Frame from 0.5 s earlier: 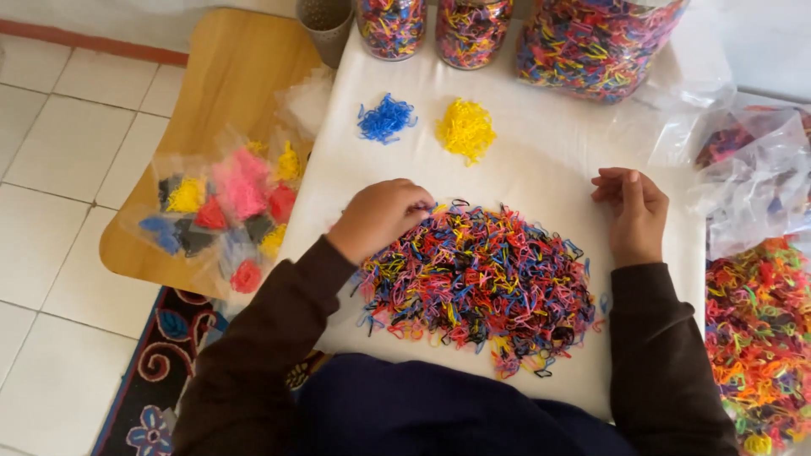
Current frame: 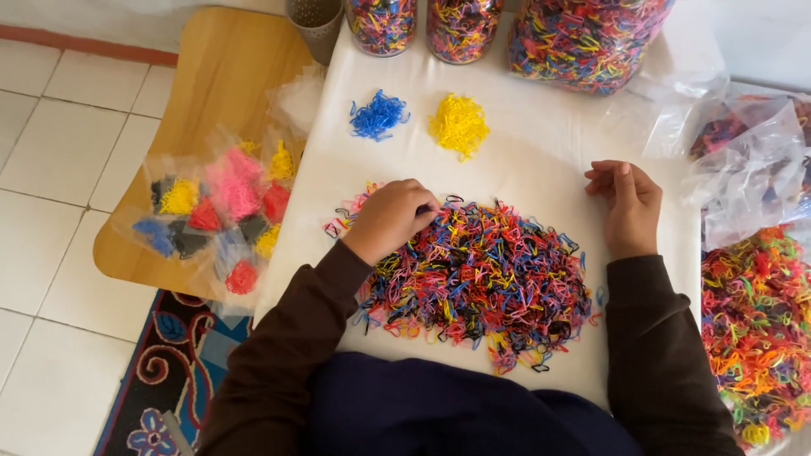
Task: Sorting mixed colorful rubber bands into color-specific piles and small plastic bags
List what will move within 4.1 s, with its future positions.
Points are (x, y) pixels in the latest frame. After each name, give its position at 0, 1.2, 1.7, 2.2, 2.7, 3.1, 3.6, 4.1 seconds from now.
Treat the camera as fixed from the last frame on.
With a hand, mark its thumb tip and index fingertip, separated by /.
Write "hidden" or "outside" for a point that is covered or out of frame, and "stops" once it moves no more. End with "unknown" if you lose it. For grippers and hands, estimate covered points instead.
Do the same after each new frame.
small clear plastic bag: hidden (294, 270) (281, 270) (303, 257) (414, 206) (545, 189) (541, 201) (526, 194)
left hand: (435, 213)/(435, 216) (317, 217)/(312, 189) (298, 240)/(287, 223) (305, 225)/(305, 216) (422, 179)/(421, 163) (554, 193)/(563, 155) (539, 187)/(538, 180) (543, 216)/(530, 159)
right hand: (623, 163)/(593, 168) (613, 163)/(589, 168) (609, 164)/(589, 169) (607, 164)/(587, 169) (603, 164)/(583, 171) (573, 176)/(578, 171) (573, 173)/(574, 183) (553, 181)/(551, 184)

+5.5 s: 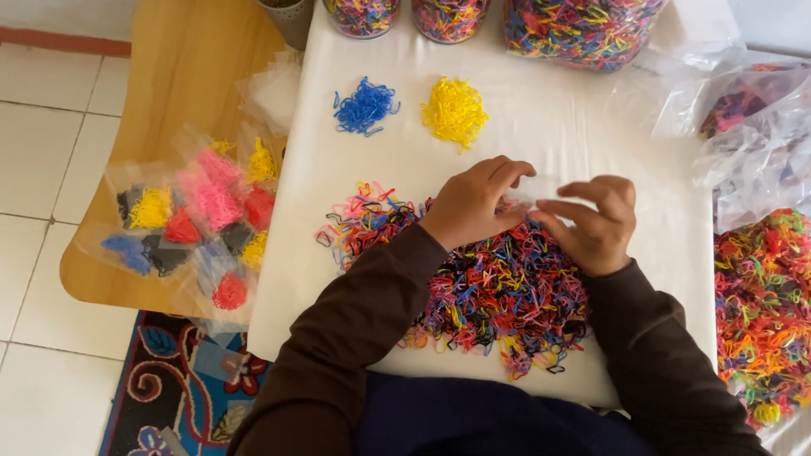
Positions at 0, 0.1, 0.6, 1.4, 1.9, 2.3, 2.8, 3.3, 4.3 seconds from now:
small clear plastic bag: (532, 196) (529, 198) (530, 199) (526, 203) (525, 200) (510, 163) (416, 117) (419, 131) (433, 138)
left hand: (525, 210)/(534, 172) (524, 216)/(534, 175) (535, 214)/(544, 175) (539, 223)/(545, 179) (536, 212)/(543, 180) (519, 171)/(514, 135) (433, 122)/(412, 98) (438, 135)/(419, 109) (442, 148)/(433, 108)
right hand: (533, 209)/(540, 206) (529, 216)/(537, 211) (536, 197)/(544, 197) (538, 199)/(545, 195) (536, 208)/(543, 200) (603, 191)/(606, 161) (439, 128)/(435, 82) (448, 111)/(448, 99) (462, 124)/(463, 122)

